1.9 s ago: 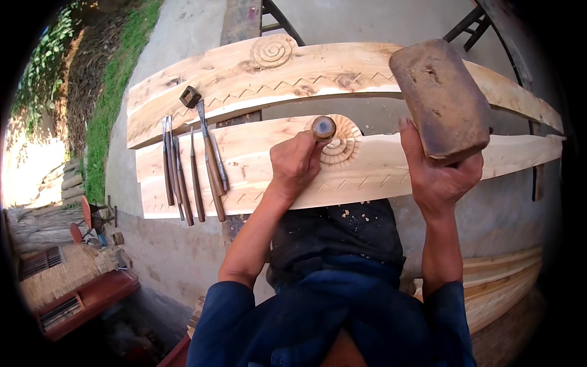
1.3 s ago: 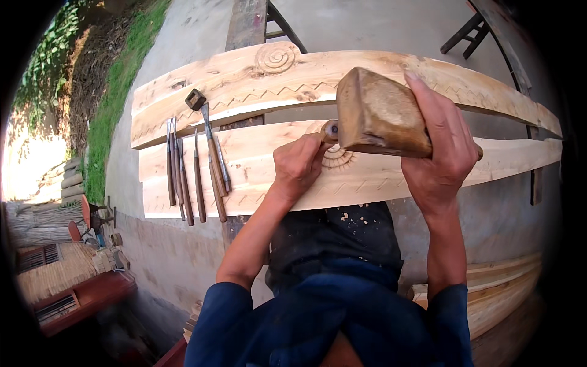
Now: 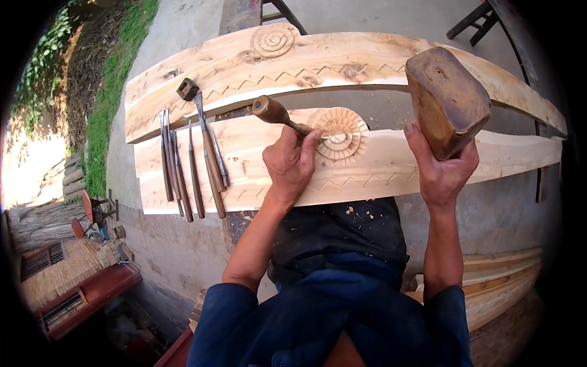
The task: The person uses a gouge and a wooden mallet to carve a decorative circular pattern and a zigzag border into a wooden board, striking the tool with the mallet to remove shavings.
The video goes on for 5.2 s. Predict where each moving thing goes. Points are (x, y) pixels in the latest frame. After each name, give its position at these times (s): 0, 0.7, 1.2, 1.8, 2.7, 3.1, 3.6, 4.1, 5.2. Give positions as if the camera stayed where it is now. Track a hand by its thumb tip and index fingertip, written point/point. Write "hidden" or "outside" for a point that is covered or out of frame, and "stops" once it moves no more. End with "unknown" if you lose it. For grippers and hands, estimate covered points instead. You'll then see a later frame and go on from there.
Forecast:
wooden-handled gouge: (284, 119) (305, 118) (320, 120) (331, 127) (286, 126) (291, 125) (324, 118) (334, 121) (290, 121)
wooden mallet: (447, 108) (440, 94) (423, 90) (387, 102) (432, 133) (430, 132) (461, 90) (391, 91) (422, 107)
left hand: (317, 130)/(308, 131) (326, 131)/(316, 138) (331, 134)/(320, 133) (333, 136)/(327, 134) (316, 136)/(309, 132) (319, 136)/(312, 134) (333, 135)/(323, 133) (336, 135)/(329, 133) (321, 133)/(314, 133)
right hand: (406, 125)/(429, 107) (404, 119)/(445, 72) (404, 115)/(441, 64) (422, 124)/(394, 71) (413, 142)/(425, 127) (411, 142)/(423, 127) (422, 109)/(451, 83) (425, 115)/(395, 57) (409, 124)/(427, 94)

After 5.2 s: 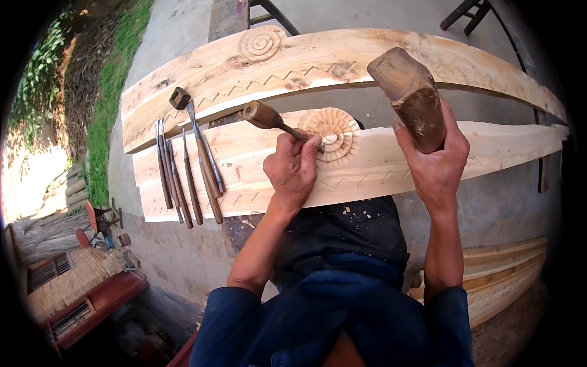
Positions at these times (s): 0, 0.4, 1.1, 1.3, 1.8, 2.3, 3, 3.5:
wooden-handled gouge: (280, 125) (281, 124) (302, 111) (306, 112) (314, 110) (276, 130) (282, 128) (291, 122)
wooden mallet: (413, 103) (408, 103) (449, 54) (362, 69) (429, 47) (399, 94) (395, 99) (381, 72)
left hand: (311, 135)/(304, 135) (312, 136)/(305, 136) (324, 135)/(313, 137) (325, 135)/(314, 137) (327, 136)/(317, 139) (316, 139)/(306, 139) (320, 140)/(310, 137) (323, 140)/(315, 138)
right hand: (399, 122)/(417, 89) (395, 123)/(414, 83) (406, 66)/(426, 42) (381, 70)/(345, 30) (400, 80)/(406, 11) (398, 116)/(411, 67) (395, 123)/(404, 74) (384, 94)/(394, 44)

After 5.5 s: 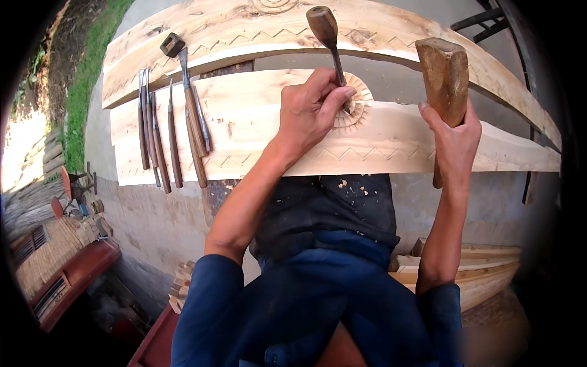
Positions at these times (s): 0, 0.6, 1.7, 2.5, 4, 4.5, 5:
wooden-handled gouge: (333, 48) (339, 49) (351, 58) (371, 56) (329, 47) (353, 54) (342, 52)
wooden mallet: (444, 96) (439, 94) (435, 71) (496, 72) (469, 59) (459, 49) (466, 49)
left hand: (346, 88)/(341, 80) (347, 91)/(343, 82) (349, 94)/(348, 81) (365, 96)/(359, 88) (349, 87)/(344, 82) (356, 93)/(348, 86) (355, 93)/(349, 85)
right hand: (424, 105)/(437, 90) (421, 104)/(434, 88) (410, 83)/(428, 65) unknown

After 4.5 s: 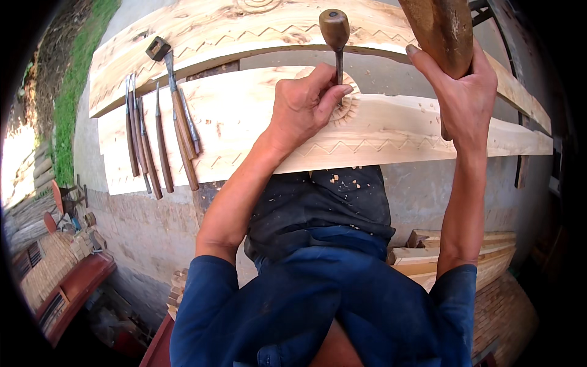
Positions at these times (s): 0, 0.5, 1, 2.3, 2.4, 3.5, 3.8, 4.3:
wooden-handled gouge: (338, 49) (328, 47) (328, 46) (340, 62) (342, 61) (307, 49) (310, 48) (323, 50)
wooden mallet: (443, 39) (451, 36) (443, 38) (416, 20) (433, 24) (444, 68) (441, 67) (471, 36)
left hand: (343, 87)/(335, 80) (342, 86)/(336, 79) (340, 83)/(333, 79) (342, 92)/(337, 81) (344, 92)/(339, 81) (332, 80)/(325, 71) (333, 78)/(325, 70) (340, 83)/(333, 75)
right hand: (413, 51)/(433, 36) (406, 22)/outside (405, 29)/outside (414, 29)/outside (406, 42)/(429, 13) (420, 72)/(427, 63) (417, 70)/(425, 61) (427, 1)/outside

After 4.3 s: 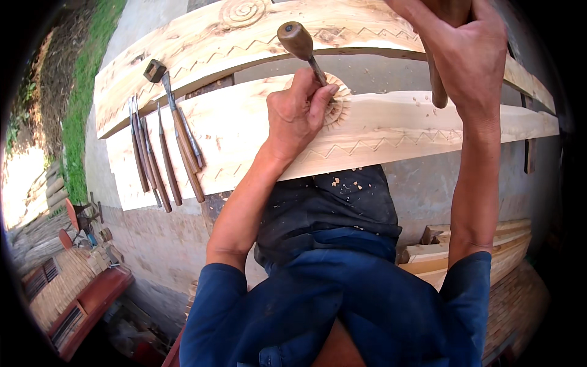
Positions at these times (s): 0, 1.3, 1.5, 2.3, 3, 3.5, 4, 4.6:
wooden-handled gouge: (308, 57) (277, 64) (282, 62) (294, 58) (290, 68) (272, 64) (276, 63) (277, 65)
wooden mallet: (445, 18) (415, 18) (409, 20) (447, 6) (349, 10) (376, 22) (366, 24) (373, 15)
left hand: (329, 87)/(321, 80) (319, 81)/(306, 79) (319, 81)/(309, 76) (326, 82)/(313, 80) (317, 83)/(311, 78) stops
right hand: outside (383, 31)/outside (381, 32)/outside outside (370, 7)/outside (376, 41)/outside (371, 44)/(371, 1) (357, 1)/outside

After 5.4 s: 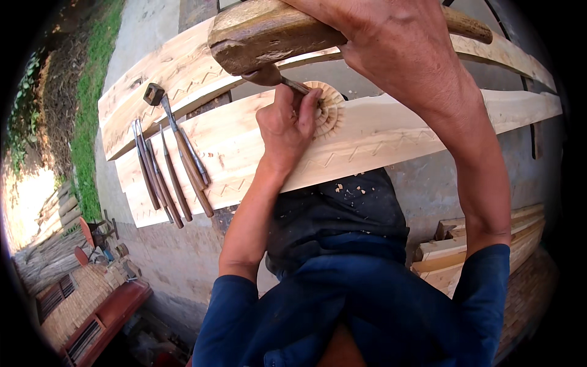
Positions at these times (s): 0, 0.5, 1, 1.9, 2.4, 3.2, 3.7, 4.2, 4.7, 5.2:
wooden-handled gouge: (280, 79) (286, 82) (244, 92) (264, 88) (265, 86) (267, 82) (273, 77) (279, 98) (246, 96) (245, 101)
wooden mallet: (303, 32) (365, 1) (331, 30) (322, 27) outside outside outside (309, 36) (336, 37) (331, 36)
left hand: (317, 89)/(301, 98) (314, 96)/(304, 95) (291, 88)/(287, 89) (302, 92)/(294, 89) (304, 90)/(296, 88) (304, 89)/(294, 90) (310, 88)/(298, 93) (310, 94)/(299, 102) (290, 91)/(285, 91) (289, 93)/(281, 90)
right hand: (320, 16)/outside (320, 13)/outside (339, 40)/outside (330, 38)/outside outside outside outside (320, 20)/(306, 0) (360, 46)/outside (349, 46)/outside

